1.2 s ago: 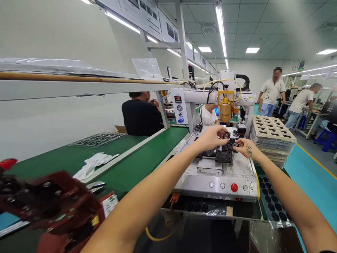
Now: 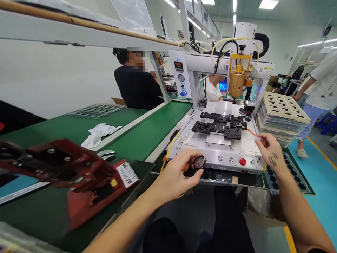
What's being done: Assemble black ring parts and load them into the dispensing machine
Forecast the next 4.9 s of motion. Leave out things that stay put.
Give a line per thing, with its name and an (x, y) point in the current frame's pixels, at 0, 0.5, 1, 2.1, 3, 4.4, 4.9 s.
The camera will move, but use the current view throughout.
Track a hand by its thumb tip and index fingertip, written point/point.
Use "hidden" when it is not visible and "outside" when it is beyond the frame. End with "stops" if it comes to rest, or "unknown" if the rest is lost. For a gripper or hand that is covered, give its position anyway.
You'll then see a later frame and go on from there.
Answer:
black ring part: (199, 162) (209, 187) (209, 190) (209, 185) (213, 195) (217, 202) (217, 202)
black round disc cover: hidden hidden hidden (228, 183) (226, 190) (218, 200) (218, 200)
left hand: (200, 169)/(203, 158) (211, 197)/(213, 187) (210, 199)/(213, 188) (211, 193)/(212, 184) (213, 197)/(212, 186) (210, 199)/(216, 190) (214, 205)/(216, 192)
right hand: (254, 139)/(255, 137) (233, 178)/(230, 179) (214, 182)/(211, 180) (230, 191)/(227, 191) (225, 186)/(227, 187) (217, 196)/(221, 203) (217, 199)/(222, 205)

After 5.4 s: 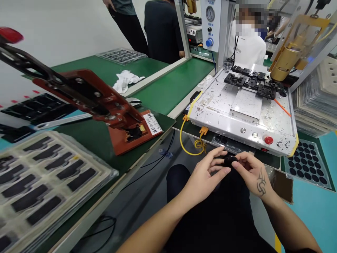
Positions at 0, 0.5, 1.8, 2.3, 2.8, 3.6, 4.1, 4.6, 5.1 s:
black ring part: (275, 86) (275, 86) (275, 86) (275, 86) (275, 86) (275, 86) (284, 82) (295, 78) (310, 72)
black ring part: hidden hidden outside outside (82, 125) (264, 142) (333, 128) outside (291, 93)
left hand: (229, 168)/(225, 150) (226, 165)/(227, 163) unknown

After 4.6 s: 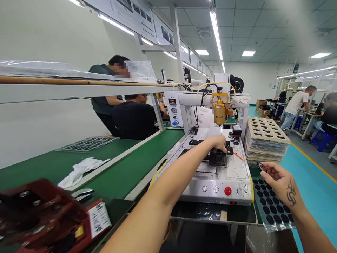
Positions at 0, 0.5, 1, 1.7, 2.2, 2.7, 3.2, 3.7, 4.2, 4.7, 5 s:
black ring part: (223, 143) (225, 138) (195, 158) (183, 208) (185, 236) (181, 236) (179, 236) (188, 227) (172, 240) (172, 244) (172, 245)
black ring part: (262, 167) (229, 147) (224, 148) (218, 146) stops
black round disc cover: hidden hidden hidden hidden hidden hidden hidden (216, 223) (201, 234) (203, 240) (204, 242)
left hand: (230, 146)/(228, 144) (227, 144)/(227, 137) (200, 165)/(202, 155) (187, 217)/(192, 202) (190, 248)/(194, 231) (186, 249)/(193, 232) (184, 248)/(190, 234) (196, 238)/(196, 224) (186, 251)/(186, 233) (179, 244)/(190, 231) (179, 246)/(189, 232)
right hand: (260, 171)/(260, 166) (227, 151)/(230, 148) (223, 151)/(225, 151) (244, 170)/(246, 167) (223, 218)/(219, 217) (194, 223)/(192, 221) (194, 236)/(189, 240) (217, 223)/(216, 221) (201, 228)/(206, 230) (203, 233)/(210, 243) (206, 235)/(211, 246)

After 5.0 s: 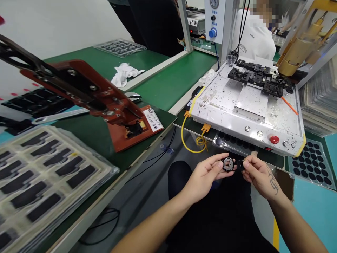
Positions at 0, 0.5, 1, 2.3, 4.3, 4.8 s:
black round disc cover: (240, 165) (231, 166) (232, 167) (230, 158) hidden hidden
left hand: (225, 162)/(229, 155) (227, 165)/(231, 156) (229, 168)/(233, 158) (226, 168)/(225, 150) unknown
right hand: (244, 162)/(245, 169) (235, 165)/(238, 171) (235, 166)/(237, 173) (232, 163)/(234, 163) unknown

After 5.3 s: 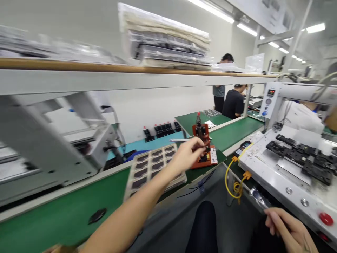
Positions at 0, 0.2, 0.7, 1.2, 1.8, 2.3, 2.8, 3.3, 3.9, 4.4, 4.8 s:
black ring part: (332, 160) (332, 160) (332, 160) hidden hidden (324, 146) (291, 153) (270, 176) (252, 198) stops
black ring part: (205, 148) (256, 179) (303, 192) outside outside outside (329, 159) (327, 154) stops
left hand: (202, 149)/(202, 148) (247, 175)/(250, 179) (295, 192)/(295, 199) (330, 165)/(327, 158) (336, 162)/(331, 157) (328, 153)/(328, 146) (294, 161)/(297, 153) (273, 181)/(277, 173) (253, 206)/(254, 199) stops
right hand: (270, 211)/(265, 218) (274, 199)/(270, 189) (295, 198)/(295, 186) outside outside (328, 165)/(330, 162) (323, 162)/(322, 162) outside (268, 203)/(261, 197) (258, 201)/(254, 196) (251, 212)/(246, 212)

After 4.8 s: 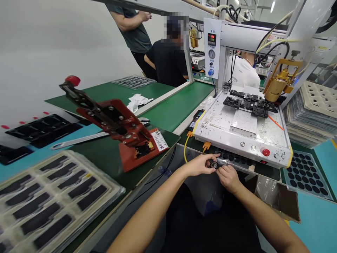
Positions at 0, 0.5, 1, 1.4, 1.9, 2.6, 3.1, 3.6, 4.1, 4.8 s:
black ring part: (213, 164) (224, 170) (228, 177) (228, 178) (229, 180) (230, 182) (230, 179) (227, 174) (226, 176) (223, 177)
black round disc cover: hidden (243, 170) (241, 174) (245, 177) (233, 180) (230, 181) (231, 178) (228, 173) (227, 175) (223, 175)
left hand: (214, 172)/(216, 165) (226, 178)/(226, 167) (229, 176)/(228, 170) (226, 176)/(229, 170) (227, 179)/(231, 171) (230, 181)/(233, 173) (229, 184)/(231, 171) (228, 178)/(226, 174) (226, 180)/(226, 178) (224, 180)/(224, 182)
right hand: (216, 175)/(212, 177) (244, 169)/(242, 169) (243, 171)/(243, 173) (247, 174)/(248, 181) (236, 177)/(239, 183) (233, 179)/(237, 185) (232, 180)/(235, 180) (230, 173)/(230, 174) (228, 176)/(228, 176) (226, 179)/(226, 179)

